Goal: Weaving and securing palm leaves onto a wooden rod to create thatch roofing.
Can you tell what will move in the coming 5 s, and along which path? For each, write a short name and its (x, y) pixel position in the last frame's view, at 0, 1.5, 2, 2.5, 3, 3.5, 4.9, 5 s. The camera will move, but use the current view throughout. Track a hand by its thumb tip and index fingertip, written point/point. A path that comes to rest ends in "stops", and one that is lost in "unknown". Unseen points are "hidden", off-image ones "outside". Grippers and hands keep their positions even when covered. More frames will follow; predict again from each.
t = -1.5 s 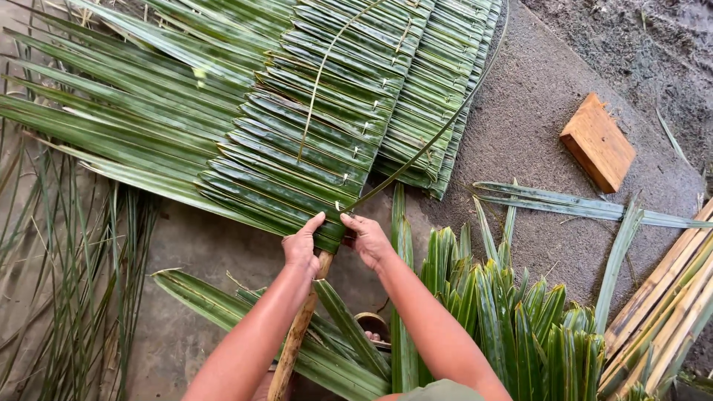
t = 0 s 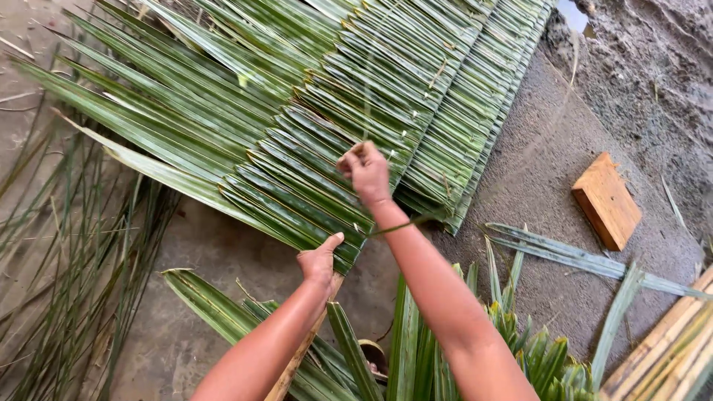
palm thatch panel on a wooden rod: (340, 128) (336, 130) (348, 131) (356, 136) (358, 137) (357, 139) (356, 136) (353, 132)
thin stitching strip: (369, 123) (449, 157) (377, 163) (290, 142) (191, 112) (191, 117) (183, 99) (179, 99)
left hand: (344, 234)/(328, 236) (346, 232)/(330, 232) (349, 229)/(332, 238) (355, 227)/(334, 230) stops
right hand: (348, 155)/(351, 155) (352, 228)/(354, 232) (360, 234)/(364, 234) (347, 241)/(357, 230) (352, 264)/(350, 266) (353, 234)/(353, 239) (355, 238)/(359, 245) (359, 247)/(365, 251)

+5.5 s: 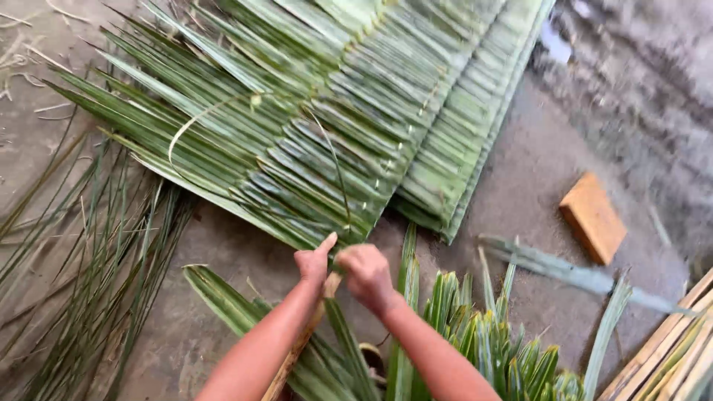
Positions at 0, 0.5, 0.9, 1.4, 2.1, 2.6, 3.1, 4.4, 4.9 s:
palm thatch panel on a wooden rod: (340, 128) (342, 140) (348, 135) (338, 131) (336, 131) (332, 129) (333, 136) (347, 138) (353, 134)
thin stitching strip: (189, 128) (353, 309) (327, 359) (370, 210) (368, 210) (370, 216) (370, 213) (320, 200) (353, 274)
left hand: (338, 228)/(321, 239) (334, 243)/(328, 257) (337, 243)/(323, 252) (323, 218)/(309, 229) (320, 220)/(309, 230) (317, 218)/(309, 228) (339, 236)/(328, 239) (343, 236)/(336, 249) (338, 233)/(330, 246)
right hand: (344, 253)/(337, 254) (451, 382)/(437, 360) (473, 235)/(465, 207) (290, 201)/(289, 197) (300, 208)/(304, 205) (303, 211)/(305, 203) (338, 252)/(336, 246) (321, 262)/(327, 257) (314, 301)/(323, 315)

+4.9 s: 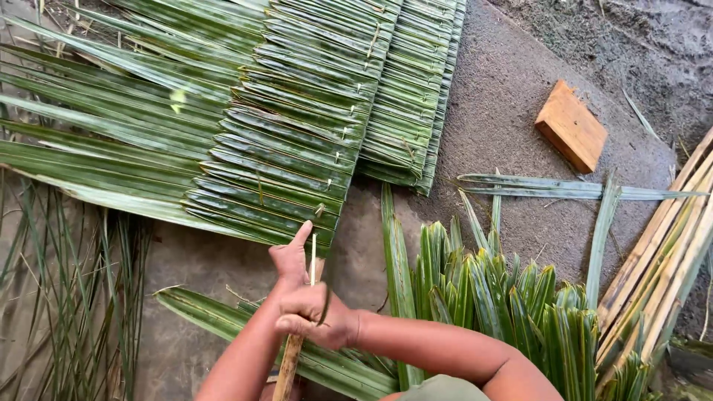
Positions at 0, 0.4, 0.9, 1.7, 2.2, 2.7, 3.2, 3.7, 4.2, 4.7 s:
palm thatch panel on a wooden rod: (290, 117) (288, 117) (293, 115) (319, 108) (434, 25) (385, 66) (416, 101) (384, 114) (423, 117) (423, 117)
thin stitching strip: (315, 273) (312, 262) (304, 217) (432, 144) stops
pair of long green palm leaves: hidden hidden hidden hidden hidden hidden hidden (465, 357) (496, 396) outside
small bunch of loose palm leaves: (323, 365) (323, 365) (323, 365) hidden hidden hidden (319, 341) (329, 342) (351, 341) (351, 341)
left hand: (305, 224)/(301, 239) (311, 233)/(309, 229) (310, 224)/(312, 235) (287, 279)/(318, 296) (314, 254)/(329, 251) (347, 223)/(354, 229) (372, 226)/(379, 226) (358, 211)/(364, 209) (314, 221)/(316, 206) (329, 163)/(348, 149)
right hand: (280, 313)/(297, 322) (306, 260)/(299, 255) (296, 304)/(310, 330) (359, 219)/(354, 206) (407, 184)/(380, 140) (390, 221)/(380, 215) (344, 345)/(341, 338) (343, 332)/(337, 315) (468, 367)/(473, 350) (454, 365)/(467, 346)

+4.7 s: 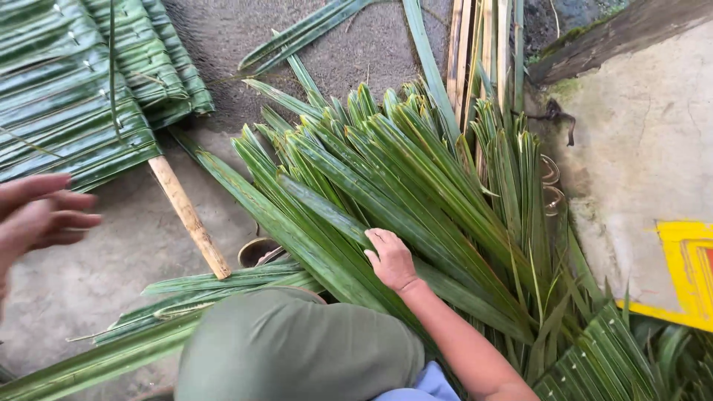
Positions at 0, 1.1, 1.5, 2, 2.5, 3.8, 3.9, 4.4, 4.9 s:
pair of long green palm leaves: (401, 265) (332, 206) (332, 210) (330, 208) (129, 130) (245, 204) (244, 205) (246, 201) (236, 203)
left hand: (43, 207)/(58, 177) (295, 178)/(289, 169) (311, 179)/(303, 171) (313, 176)/(303, 168) (11, 122)/outside (171, 241)/(172, 252) (170, 241)/(171, 252) (170, 237)/(172, 248) (189, 217)/(190, 228)
right hand: (369, 251)/(367, 229) (354, 186)/(363, 181) (342, 206)/(356, 202) (335, 201)/(350, 200) (220, 151)/(212, 135) (232, 206)/(224, 199) stops

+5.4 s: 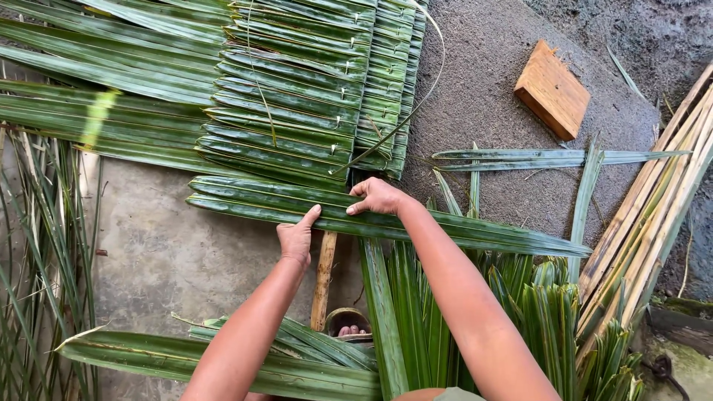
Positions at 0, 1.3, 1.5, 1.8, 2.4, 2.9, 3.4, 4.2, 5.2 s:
pair of long green palm leaves: (356, 217) (352, 215) (347, 214) (343, 214) (314, 200) (247, 195) (240, 203) (243, 200) (247, 202)
left hand: (324, 204)/(311, 207) (321, 202)/(309, 212) (320, 202)/(308, 210) (317, 200)/(306, 209) (303, 199)/(348, 221) (195, 166)/(185, 173) (319, 192)/(303, 197) (319, 194)/(306, 202) (315, 192)/(301, 206)
right hand: (347, 214)/(348, 205) (334, 220)/(351, 207) (321, 210)/(341, 207) (323, 205)/(332, 206) (324, 195)/(330, 191) (330, 195)/(337, 191) (324, 199)/(331, 194) (327, 186)/(332, 187) (340, 221)/(342, 219)

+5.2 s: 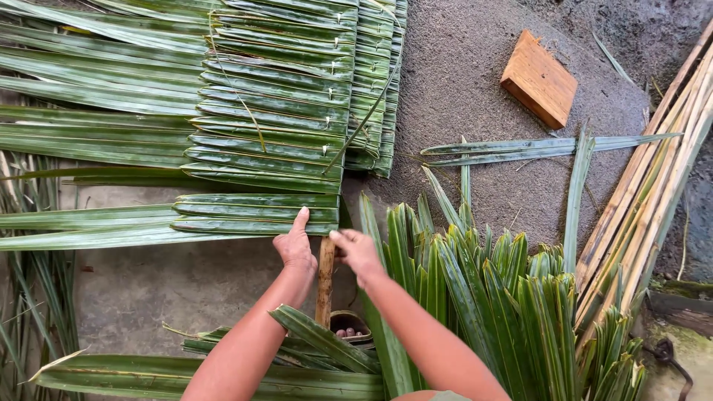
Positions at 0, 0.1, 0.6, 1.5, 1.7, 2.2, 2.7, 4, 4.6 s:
palm thatch panel on a wooden rod: (270, 89) (272, 91) (270, 94) (267, 106) (269, 107) (262, 106) (252, 107) (240, 117) (250, 115)
thin stitching strip: (388, 89) (388, 89) (388, 89) (388, 89) (388, 89) (388, 89) (388, 89) (280, 72) (285, 151)
pair of long green palm leaves: (239, 216) (240, 216) (237, 214) (236, 200) (236, 200) (230, 198) (223, 201) (214, 200) (213, 195)
left hand: (307, 203)/(294, 216) (305, 204)/(293, 220) (305, 201)/(292, 210) (307, 190)/(290, 199) (307, 191)/(292, 198) (300, 189)/(292, 198) (303, 188)/(290, 202) (295, 190)/(285, 202) (297, 186)/(285, 200)
right hand: (333, 230)/(335, 228) (330, 239)/(328, 234) (332, 231)/(327, 220) (342, 202)/(340, 192) (328, 191)/(329, 189) (307, 189)/(318, 189) (323, 187)/(329, 185) (311, 113)/(316, 113) (305, 184)/(311, 183)

